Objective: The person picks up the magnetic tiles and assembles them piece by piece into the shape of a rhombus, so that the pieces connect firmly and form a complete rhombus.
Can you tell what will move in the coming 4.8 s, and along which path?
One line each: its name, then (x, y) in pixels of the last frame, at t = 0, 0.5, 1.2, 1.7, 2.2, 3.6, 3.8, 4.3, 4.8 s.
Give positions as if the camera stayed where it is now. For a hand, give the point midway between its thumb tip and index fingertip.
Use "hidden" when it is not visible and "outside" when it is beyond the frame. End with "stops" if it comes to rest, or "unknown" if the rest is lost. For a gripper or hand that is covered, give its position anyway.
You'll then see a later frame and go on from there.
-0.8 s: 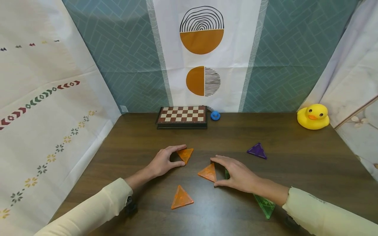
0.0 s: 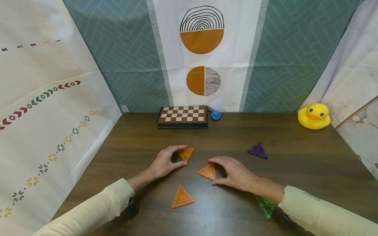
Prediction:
orange triangular magnetic tile: (186, 154) (186, 154) (187, 153) (191, 148) (194, 150) stops
orange triangular magnetic tile: (209, 172) (209, 171) (207, 171) (205, 166) (201, 163) (199, 159) stops
left hand: (185, 155) (184, 154) (183, 152) (187, 145) (191, 148) (191, 150) (189, 149) (181, 157) (181, 189)
right hand: (208, 173) (209, 172) (210, 171) (207, 166) (202, 163) (201, 160) stops

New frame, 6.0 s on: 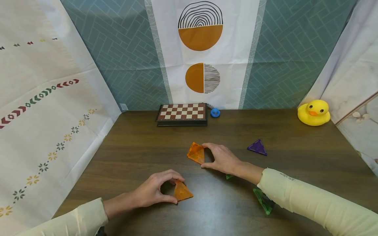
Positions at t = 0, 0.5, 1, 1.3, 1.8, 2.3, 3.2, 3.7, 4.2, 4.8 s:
orange triangular magnetic tile: (182, 192) (183, 187) (181, 187) (181, 186) (184, 179) (188, 167) (195, 162) (196, 160) stops
left hand: (179, 193) (179, 184) (178, 181) (178, 181) (180, 176) (184, 165) (190, 161) (191, 160) stops

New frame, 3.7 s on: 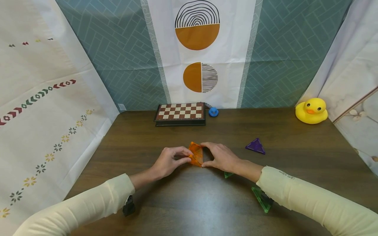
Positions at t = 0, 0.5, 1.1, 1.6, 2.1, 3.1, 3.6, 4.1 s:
left hand: (190, 159) (190, 158) (189, 156) (184, 150) (188, 153) stops

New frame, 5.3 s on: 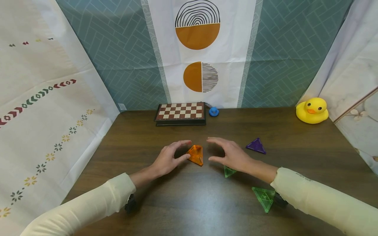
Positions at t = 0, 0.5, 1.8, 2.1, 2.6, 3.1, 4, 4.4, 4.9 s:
left hand: (189, 149) (193, 142) (223, 173) (224, 178) stops
right hand: (206, 150) (222, 145) (256, 142) (256, 142) (256, 143) (256, 143) (255, 142) (255, 140) (252, 140)

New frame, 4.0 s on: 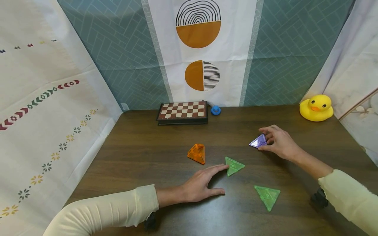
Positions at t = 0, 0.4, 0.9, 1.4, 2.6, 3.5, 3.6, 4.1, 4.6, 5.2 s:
purple triangular magnetic tile: (259, 142) (257, 141) (254, 142) (246, 146) (235, 155) stops
right hand: (258, 140) (257, 138) (254, 139) (247, 144) (236, 155) (235, 157) (235, 157) (237, 154) (251, 156) (265, 185)

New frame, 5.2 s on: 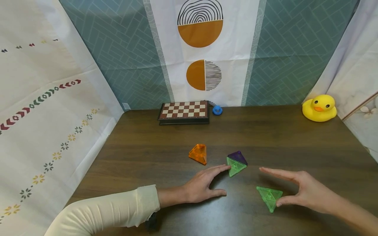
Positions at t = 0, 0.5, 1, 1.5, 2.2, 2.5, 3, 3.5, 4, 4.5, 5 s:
green triangular magnetic tile: (270, 197) (270, 197) (270, 197) (270, 194) (268, 189) (265, 189) (262, 189) (253, 185) (245, 179) (239, 173) (237, 170)
right hand: (268, 186) (264, 197) (263, 199) (260, 197) (263, 188) (264, 185) (264, 187) (257, 184) (248, 178) (244, 172) (243, 168)

